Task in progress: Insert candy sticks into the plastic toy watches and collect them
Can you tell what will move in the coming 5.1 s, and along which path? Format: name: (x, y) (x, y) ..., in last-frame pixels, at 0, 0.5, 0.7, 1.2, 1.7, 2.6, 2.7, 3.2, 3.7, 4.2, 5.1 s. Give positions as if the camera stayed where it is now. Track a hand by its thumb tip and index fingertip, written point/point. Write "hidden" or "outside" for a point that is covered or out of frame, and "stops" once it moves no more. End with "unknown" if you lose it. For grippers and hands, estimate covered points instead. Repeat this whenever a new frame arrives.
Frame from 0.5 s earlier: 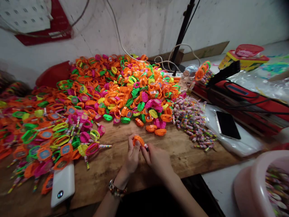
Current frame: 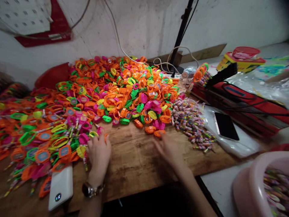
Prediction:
orange toy watch: (106, 137) (111, 142) (111, 142) (111, 142) (111, 142) hidden hidden hidden hidden hidden hidden
green toy watch: (124, 122) (125, 122) (127, 126) (140, 139) (140, 140) (101, 137) (109, 136) stops
wrapped candy stick: hidden hidden hidden (159, 142) (151, 142) (111, 138) (118, 138) (119, 140) stops
orange toy watch: (138, 124) (138, 124) (138, 124) (138, 124) (138, 124) (138, 124) (138, 124) (138, 124) (144, 133) (142, 135) (101, 141)
wrapped candy stick: hidden hidden hidden hidden hidden hidden hidden (170, 135) (153, 134) (152, 137) (108, 148)
left hand: (111, 135)/(111, 132) (126, 125)/(127, 121) (131, 128)/(128, 128) (144, 138)/(142, 134) (147, 141)/(141, 134) (107, 135)/(99, 130) (113, 134)/(106, 127) (144, 124)/(138, 119) (147, 133)/(143, 129) (146, 134)/(142, 132) (125, 129)/(125, 121)
right hand: (154, 141)/(157, 135) (175, 129)/(176, 128) (174, 134)/(175, 127) (158, 141)/(165, 140) (148, 147)/(148, 137) (171, 139)/(171, 132) (178, 138)/(173, 132) (169, 135)/(167, 129) (155, 137)/(152, 133) (150, 140)/(154, 132) (183, 142)/(178, 139)

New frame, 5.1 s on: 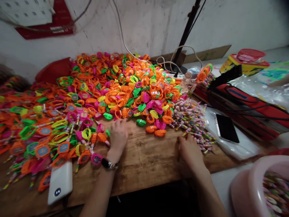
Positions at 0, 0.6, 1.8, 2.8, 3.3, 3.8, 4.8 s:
green toy watch: (141, 122) (146, 130) (147, 142) (135, 151) (116, 143) (92, 148) (92, 148)
wrapped candy stick: hidden (177, 136) (154, 144) (141, 153) (128, 145) (104, 146) (104, 146)
orange toy watch: (151, 129) (151, 129) (151, 129) (151, 129) (151, 129) (152, 129) (146, 139)
left hand: (126, 126)/(126, 119) (149, 134)/(149, 133) (150, 146)/(151, 151) (135, 147)/(137, 151) (119, 139)/(118, 140) (151, 131)/(150, 129) (149, 144)/(147, 144)
right hand: (183, 142)/(178, 139) (173, 134)/(172, 132) (153, 146)/(153, 140) (143, 153)/(144, 159) (148, 148)/(151, 142) (181, 136)/(179, 136) (154, 143)/(153, 136)

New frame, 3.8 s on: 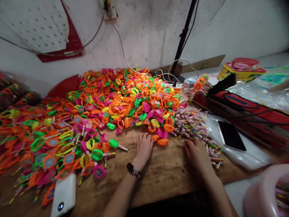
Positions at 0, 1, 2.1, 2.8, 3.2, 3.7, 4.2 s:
orange toy watch: (154, 138) (148, 148) hidden hidden hidden hidden hidden
orange toy watch: (163, 142) (163, 142) (163, 142) (164, 145) (154, 149) (147, 151) (153, 156)
wrapped candy stick: hidden hidden hidden (172, 147) (165, 150) (162, 153) (160, 152)
left hand: (154, 140)/(153, 137) (151, 153)/(150, 153) (141, 145)/(140, 136) (167, 151)/(167, 146) (157, 151)/(156, 146) (152, 153)/(150, 140) (156, 160)/(159, 146)
right hand: (184, 144)/(183, 144) (156, 152)/(155, 145) (190, 150)/(185, 146) (171, 150)/(170, 147) (164, 154)/(163, 150) (162, 158)/(160, 152) (161, 157)/(159, 153)

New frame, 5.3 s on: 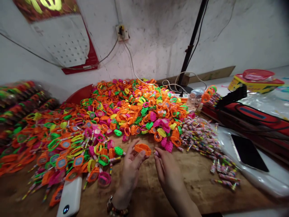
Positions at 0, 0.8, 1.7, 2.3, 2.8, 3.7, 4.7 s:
orange toy watch: (143, 149) (144, 160) hidden hidden hidden hidden hidden
wrapped candy stick: (156, 153) (151, 163) hidden hidden hidden hidden hidden
orange toy watch: hidden hidden hidden (137, 135) (146, 144) (151, 146) (132, 151)
wrapped candy stick: hidden hidden hidden hidden (183, 149) (163, 152) (141, 162)
left hand: (144, 150)/(138, 142) (149, 161)/(146, 157) (158, 155)/(156, 146) (139, 139)/(137, 131) (147, 149)/(145, 139) (149, 146)/(152, 147) (133, 153)/(133, 155)
right hand: (155, 157)/(153, 149) (153, 163)/(152, 163) (193, 165)/(189, 155) (195, 155)/(195, 155) (185, 150)/(186, 150) (163, 157)/(160, 145) (144, 162)/(149, 157)

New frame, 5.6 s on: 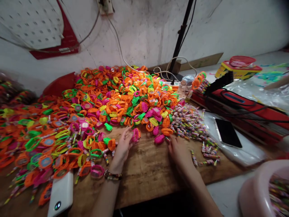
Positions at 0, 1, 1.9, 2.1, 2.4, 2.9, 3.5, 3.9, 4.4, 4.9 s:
pink toy watch: (135, 135) (143, 142) (145, 142) (143, 144) (144, 145) (136, 148) (126, 151) stops
wrapped candy stick: (168, 139) (150, 146) (151, 149) (149, 150) (149, 151) (134, 150) (118, 148) stops
orange toy watch: (136, 135) (136, 135) (136, 135) (136, 135) (136, 135) (136, 135) (149, 140) (152, 150) (150, 151) (150, 154)
wrapped candy stick: hidden hidden hidden hidden hidden hidden (175, 145) (166, 150) (157, 151) (154, 159)
left hand: (133, 133)/(134, 129) (143, 139)/(140, 137) (142, 145)/(141, 139) (141, 147)/(140, 140) (142, 148)/(141, 141) (125, 136)/(126, 129) (149, 145)/(150, 142) (153, 154)/(154, 156) (151, 154)/(154, 159) (148, 155)/(151, 160)
right hand: (170, 142)/(168, 137) (152, 149)/(147, 146) (147, 150)/(149, 151) (147, 150)/(149, 152) (149, 151)/(149, 154) (175, 145)/(175, 141) (173, 146)/(170, 142) (168, 147)/(172, 141) (161, 157)/(153, 149) (151, 157)/(155, 160)

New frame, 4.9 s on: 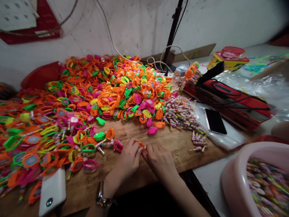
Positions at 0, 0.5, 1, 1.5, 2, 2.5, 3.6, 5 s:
orange toy watch: (141, 146) (135, 142) (131, 139) stops
pink toy watch: (152, 130) (152, 130) (152, 128) (149, 131) (140, 139) (138, 132) stops
wrapped candy stick: hidden hidden (168, 124) (160, 132) (147, 143) hidden hidden hidden
orange toy watch: (159, 125) (159, 125) (159, 125) (159, 125) (159, 125) (160, 122) (153, 131) (150, 142)
wrapped candy stick: hidden hidden hidden hidden hidden hidden (163, 134) (153, 145)
left hand: (141, 147)/(143, 152) (141, 137)/(139, 133) (155, 130)/(152, 128) (153, 135)/(148, 126) (144, 138)/(143, 135) (159, 125)/(160, 121) (157, 136)/(159, 137) (150, 141)/(149, 146)
right hand: (143, 149)/(147, 151) (153, 136)/(156, 129) (171, 129)/(166, 122) (160, 135)/(158, 130) (146, 142)/(149, 146) (175, 126)/(173, 126) (162, 139)/(160, 130) (151, 145)/(153, 148)

